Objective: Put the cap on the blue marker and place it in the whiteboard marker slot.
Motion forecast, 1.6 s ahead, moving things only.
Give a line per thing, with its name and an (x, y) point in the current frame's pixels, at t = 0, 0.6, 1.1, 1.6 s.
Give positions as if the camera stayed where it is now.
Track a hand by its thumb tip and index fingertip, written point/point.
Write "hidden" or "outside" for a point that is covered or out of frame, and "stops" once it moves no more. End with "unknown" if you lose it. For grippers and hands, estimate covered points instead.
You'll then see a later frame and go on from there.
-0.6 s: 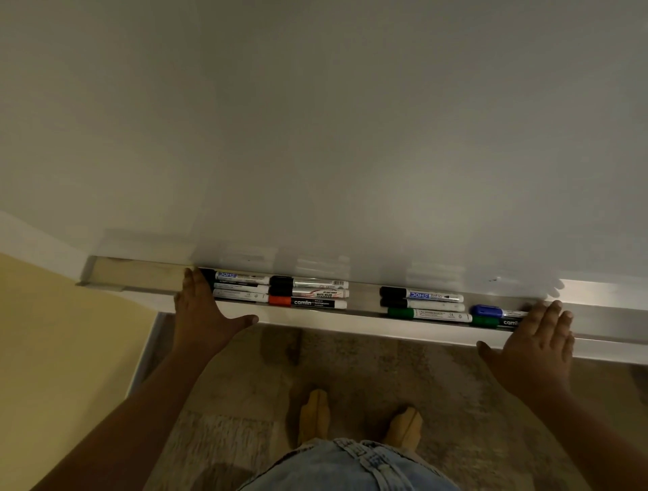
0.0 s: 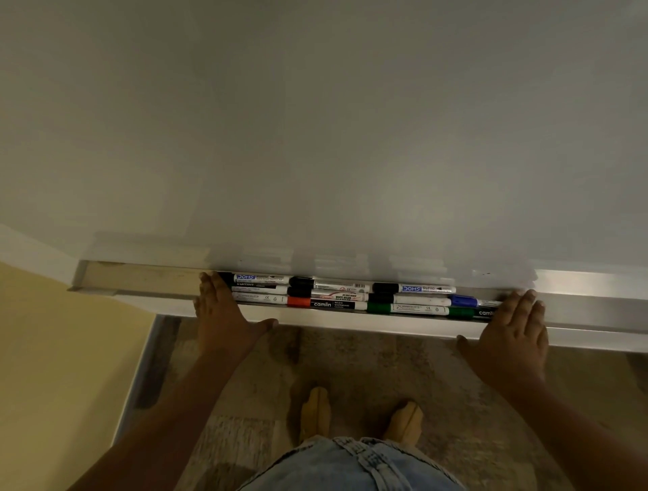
right hand: (454, 337)/(516, 294) (455, 323)/(517, 286) (410, 332)/(428, 287) (495, 315)/(531, 288)

